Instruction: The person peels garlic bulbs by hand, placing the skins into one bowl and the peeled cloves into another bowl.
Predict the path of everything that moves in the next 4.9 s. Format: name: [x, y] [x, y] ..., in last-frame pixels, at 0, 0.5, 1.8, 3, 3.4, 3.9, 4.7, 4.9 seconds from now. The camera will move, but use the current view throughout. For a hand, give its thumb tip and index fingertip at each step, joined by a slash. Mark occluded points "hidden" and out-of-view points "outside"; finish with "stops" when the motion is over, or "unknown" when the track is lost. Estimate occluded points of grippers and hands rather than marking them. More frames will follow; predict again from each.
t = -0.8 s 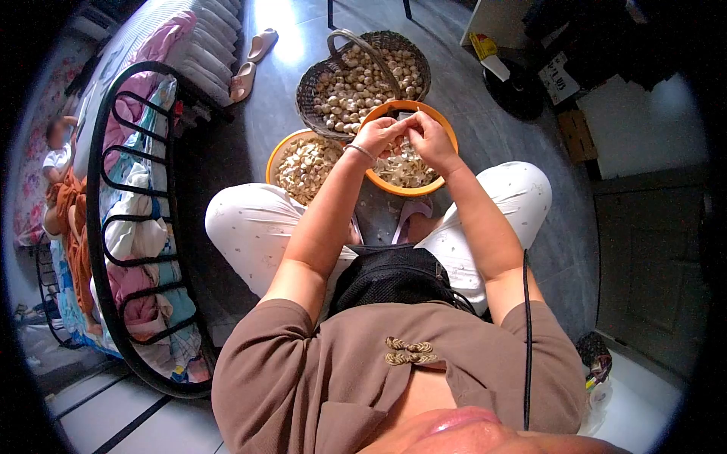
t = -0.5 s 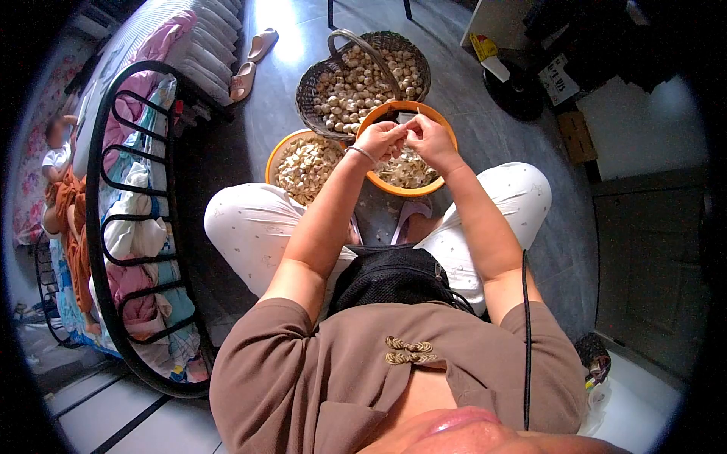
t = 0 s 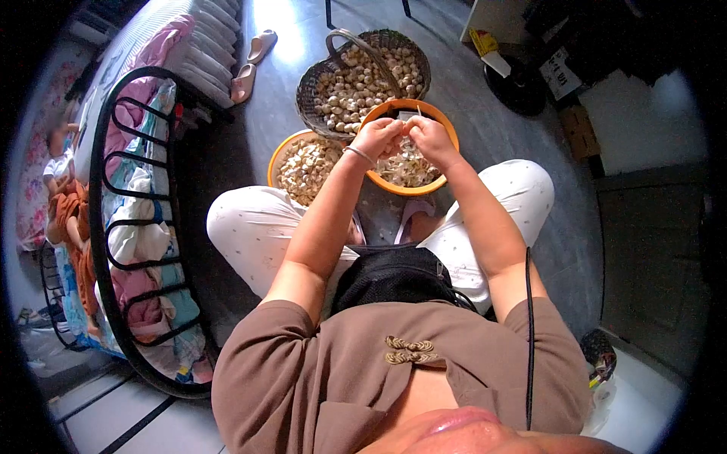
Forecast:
garlic bulb split into cloves: [401, 134] [387, 137] [389, 144] hidden hidden hidden hidden hidden
left hand: [400, 118]/[403, 131] [383, 108]/[401, 123] [390, 122]/[402, 120] [302, 140]/[300, 144] [308, 137]/[305, 142] [362, 177]/[355, 178] [392, 242]/[385, 243] [392, 243]/[386, 244]
right hand: [412, 126]/[405, 126] [410, 118]/[399, 109] [406, 123]/[411, 120] [408, 115]/[405, 107] [404, 116]/[401, 110] [398, 114]/[397, 116] stops

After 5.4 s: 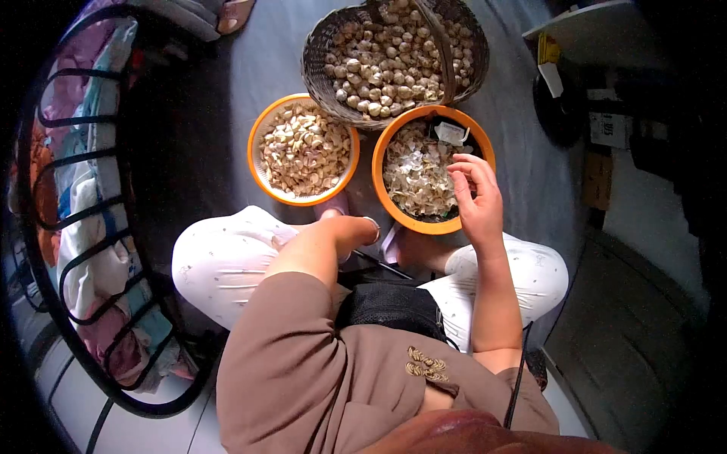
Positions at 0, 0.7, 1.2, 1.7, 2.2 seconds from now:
left hand: [373, 234]/[367, 233] [306, 161]/[300, 150] [370, 194]/[370, 188] [404, 152]/[407, 146] [439, 117]/[445, 103]
right hand: [458, 171]/[455, 168] [460, 174]/[458, 172] [469, 223]/[466, 209] [451, 174]/[445, 166] [423, 156]/[419, 149]

